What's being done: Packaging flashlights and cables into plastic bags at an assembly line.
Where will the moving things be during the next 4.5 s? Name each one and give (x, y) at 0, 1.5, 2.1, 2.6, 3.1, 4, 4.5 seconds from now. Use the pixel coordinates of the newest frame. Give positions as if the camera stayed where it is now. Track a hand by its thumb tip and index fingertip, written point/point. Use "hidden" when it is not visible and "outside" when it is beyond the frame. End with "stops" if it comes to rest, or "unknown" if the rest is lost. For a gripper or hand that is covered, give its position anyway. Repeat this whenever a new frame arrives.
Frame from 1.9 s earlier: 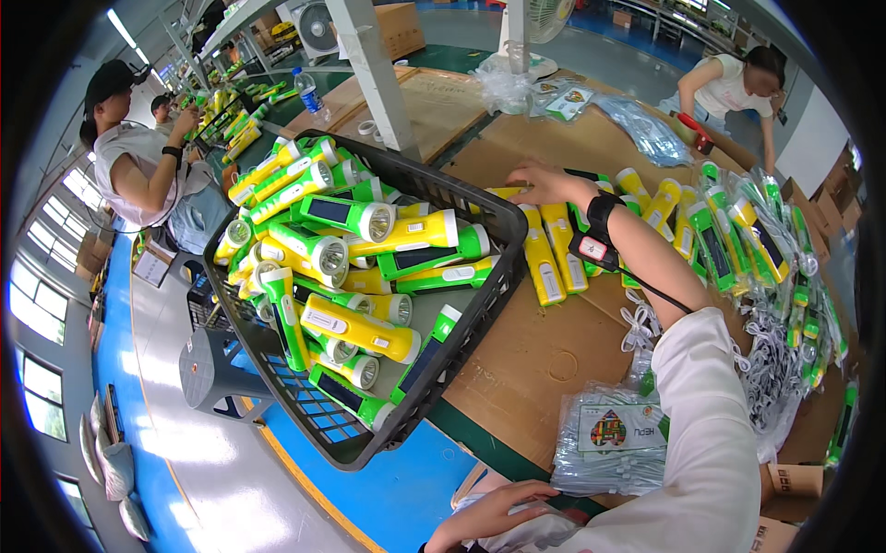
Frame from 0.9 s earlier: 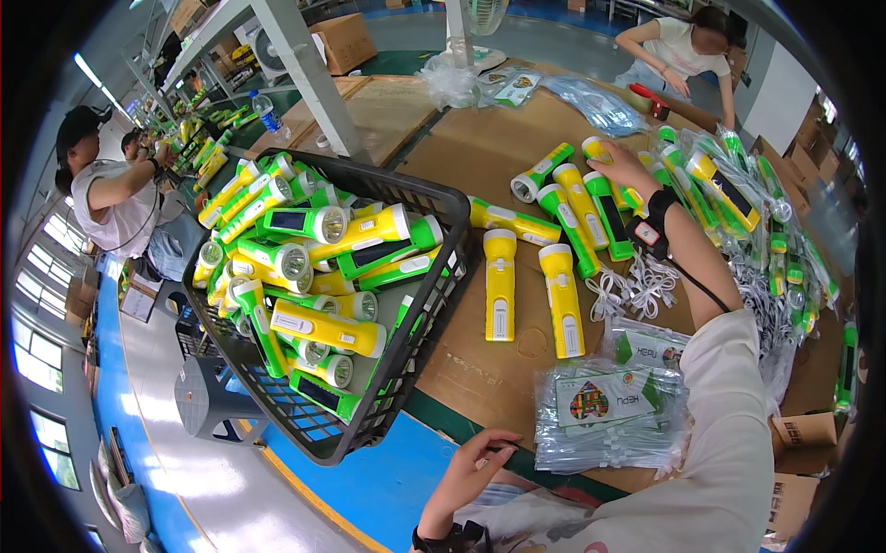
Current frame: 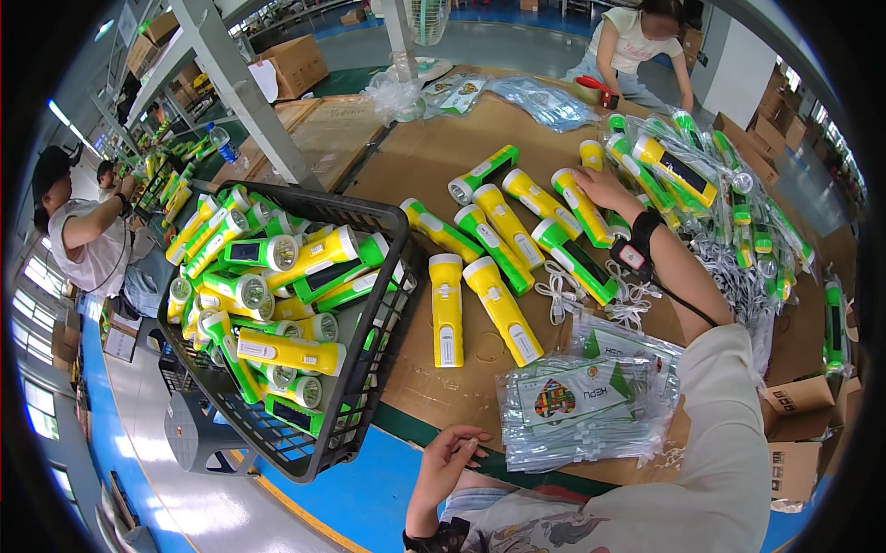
clear printed zip bag: (570, 397) (562, 392) (562, 398) (564, 394) (564, 393) (577, 408) (561, 436)
left hand: (474, 443)/(480, 429) (547, 453)/(554, 438) (533, 445)/(542, 433) (526, 449)/(548, 435) (530, 455)/(556, 423) (510, 455)/(501, 457) (523, 456)/(525, 453)
right hand: (568, 171)/(574, 166) (593, 422)/(592, 405) (587, 422)/(588, 412) (591, 417)/(590, 401) (590, 407)/(587, 397) (617, 427)/(630, 416) (567, 458)/(555, 455)

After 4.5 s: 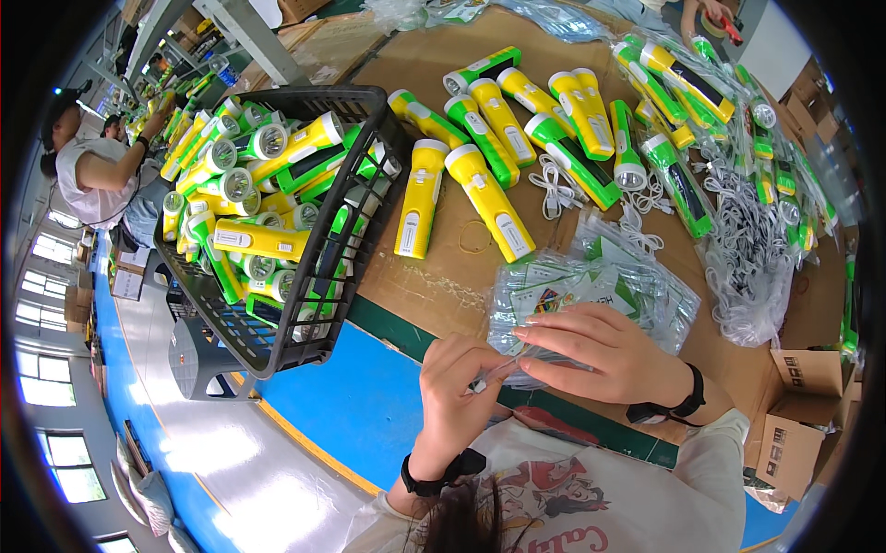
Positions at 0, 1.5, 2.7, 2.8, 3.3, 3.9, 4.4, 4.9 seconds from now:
yellow and green flashlight: (490, 202) (573, 266) (528, 313) (522, 308) (546, 295) (522, 302) (516, 321) (475, 321)
clear printed zip bag: (547, 346) (524, 340) (531, 310) (525, 305) (543, 294) (518, 298) (510, 318) (467, 318)
coiled white cable: hidden hidden (664, 197) (661, 198) (634, 217) (518, 279) hidden hidden
left hand: (502, 366)/(504, 361) (502, 400)/(506, 379) (478, 366)/(454, 362) (475, 360)/(453, 357) (473, 329)/(464, 305) (457, 314)/(458, 311) (416, 301)/(423, 304) (479, 353)/(483, 352)
right hand: (551, 372)/(536, 364) (560, 314)/(522, 237) (608, 281)/(606, 254) (630, 252)/(632, 225) (644, 232)/(652, 222) (554, 285)/(556, 277) (528, 290)/(543, 272) (509, 383)/(523, 365)

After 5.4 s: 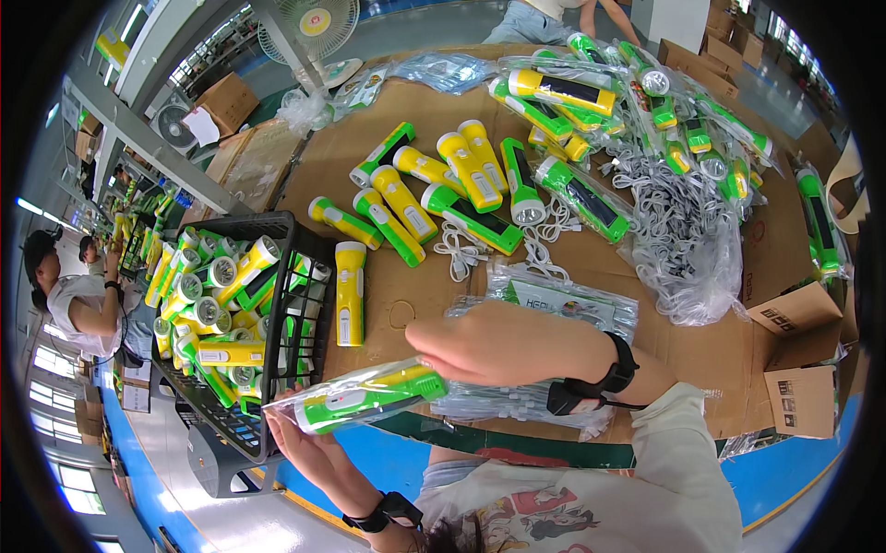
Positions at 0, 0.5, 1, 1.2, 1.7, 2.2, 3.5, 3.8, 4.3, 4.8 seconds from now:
yellow and green flashlight: (371, 395) (676, 70) (671, 89) stops
clear printed zip bag: (363, 395) (681, 75) (671, 89) stops
clear printed zip bag: (514, 354) (514, 354) (514, 354) (503, 348) (506, 355) (494, 326) (428, 403) (429, 412) (433, 409) (426, 405)
left hand: (268, 412)/(275, 394) (488, 419)/(477, 369) (499, 422)/(500, 374) (495, 413)/(488, 381) (510, 421)/(518, 396) (455, 420)/(422, 396) (421, 411)/(414, 405) (422, 410)/(411, 405) (419, 401)/(408, 392) (395, 422)/(383, 421)
right hand: (433, 366)/(434, 348) (742, 123)/(727, 125) (679, 172)/(674, 144) (548, 356)/(543, 340) (551, 369)/(545, 356) (556, 317)/(554, 301) (440, 419)/(423, 410) (430, 418)/(408, 405) (432, 404)/(426, 387) (470, 388)/(461, 362)

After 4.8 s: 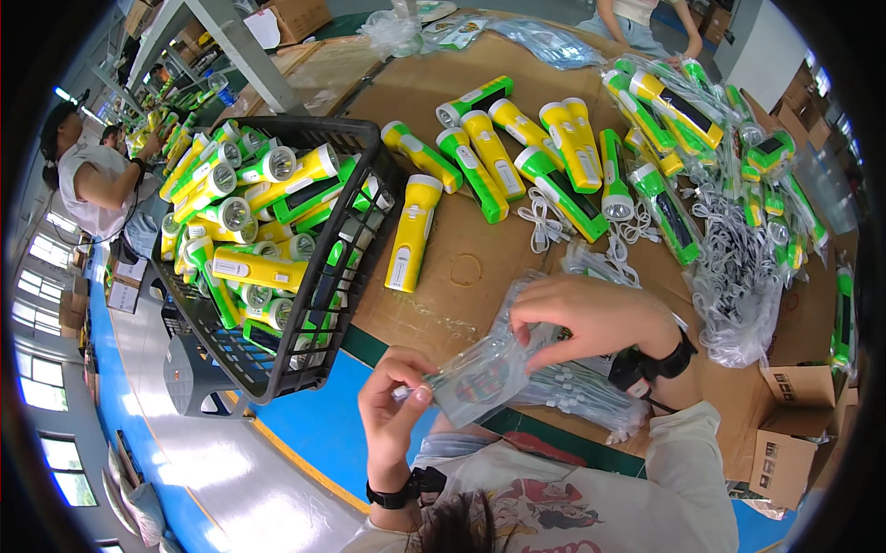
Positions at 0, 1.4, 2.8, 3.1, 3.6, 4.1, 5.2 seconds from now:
green and yellow solar flashlight: (562, 194) (506, 349) (513, 304) (478, 318) (463, 349) (437, 400) (712, 234)
clear printed zip bag: (482, 376) (483, 408) (503, 305) (473, 312) (455, 343) (421, 397) (712, 234)
coiled white cable: (545, 221) (545, 221) (556, 220) (468, 329) hidden hidden hidden
left hand: (442, 388)/(429, 384) (483, 428)/(487, 414) (446, 359)/(446, 328) (426, 343)/(428, 322) (472, 394)/(473, 390) (251, 392)/(281, 381) (541, 417)/(550, 386)
right hand: (534, 368)/(530, 338) (496, 390)/(458, 327) (591, 217)/(599, 212) (504, 313)/(505, 303) (488, 429)/(496, 394) (552, 407)/(542, 390) (751, 211)/(770, 173)

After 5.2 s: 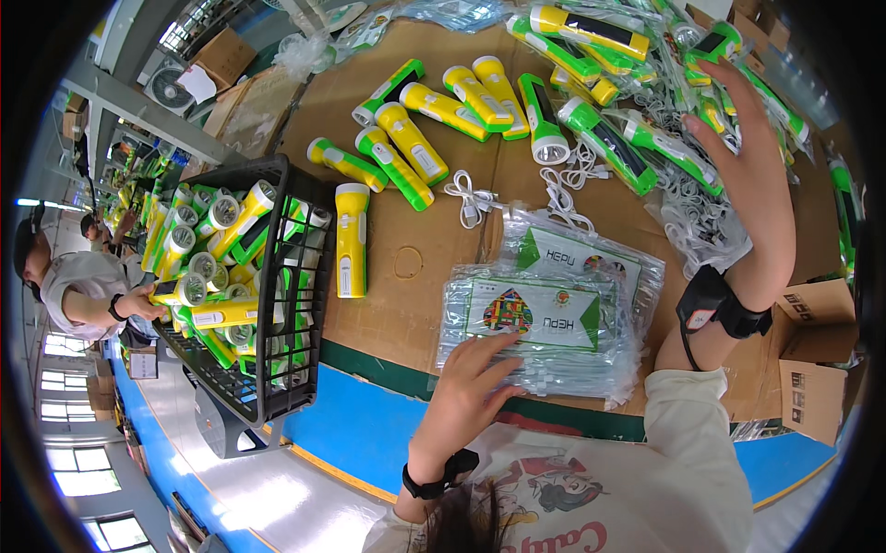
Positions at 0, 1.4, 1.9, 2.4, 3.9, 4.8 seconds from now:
yellow and green flashlight: (352, 241) (352, 241) (352, 241) (352, 241) (352, 241) (371, 300)
clear printed zip bag: (530, 315) (522, 311) (515, 322) (445, 371) (413, 445) (392, 386)
left hand: (518, 392)/(519, 359) (511, 394)/(509, 348) (486, 402)/(476, 372) (370, 392)/(368, 397) (350, 450)/(355, 448) (414, 435)/(408, 424)
right hand: (698, 114)/(707, 63) (563, 322)/(551, 306) (562, 308)/(564, 296) (499, 338)/(508, 321) (465, 396)/(458, 377) (397, 353)/(350, 297)

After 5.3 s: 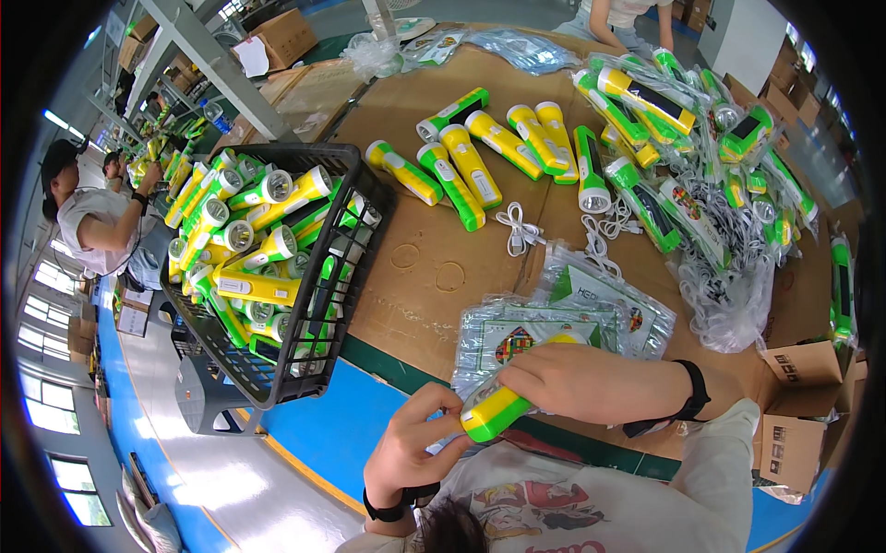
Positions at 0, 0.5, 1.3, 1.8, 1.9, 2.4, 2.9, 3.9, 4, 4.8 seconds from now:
yellow and green flashlight: (515, 393) (516, 389) (528, 345) (526, 345) (528, 345) (500, 352) (559, 317) (731, 186) (723, 198) (723, 198)
clear printed zip bag: (485, 401) (510, 378) (523, 338) (524, 339) (525, 338) (495, 353) (549, 321) (733, 182) (725, 195) (725, 195)
coiled white cable: (521, 228) (521, 228) (524, 226) (547, 218) (548, 221) hidden hidden hidden hidden hidden
left hand: (467, 439)/(467, 429) (483, 447)/(484, 436) (460, 375)/(460, 364) (459, 371)/(463, 358) (460, 369)/(467, 354) (453, 355)/(459, 341) (447, 359)/(453, 362) (538, 405)/(540, 372) (537, 406)/(538, 371) (528, 377)/(534, 362)
right hand: (533, 400)/(509, 380) (533, 400)/(507, 382) (531, 237)/(534, 220) (556, 207)/(555, 199) (555, 209)/(557, 202) (507, 352)/(501, 330) (481, 374)/(487, 368) (770, 170)/(781, 165) (767, 170)/(781, 164) (570, 323)/(576, 300)

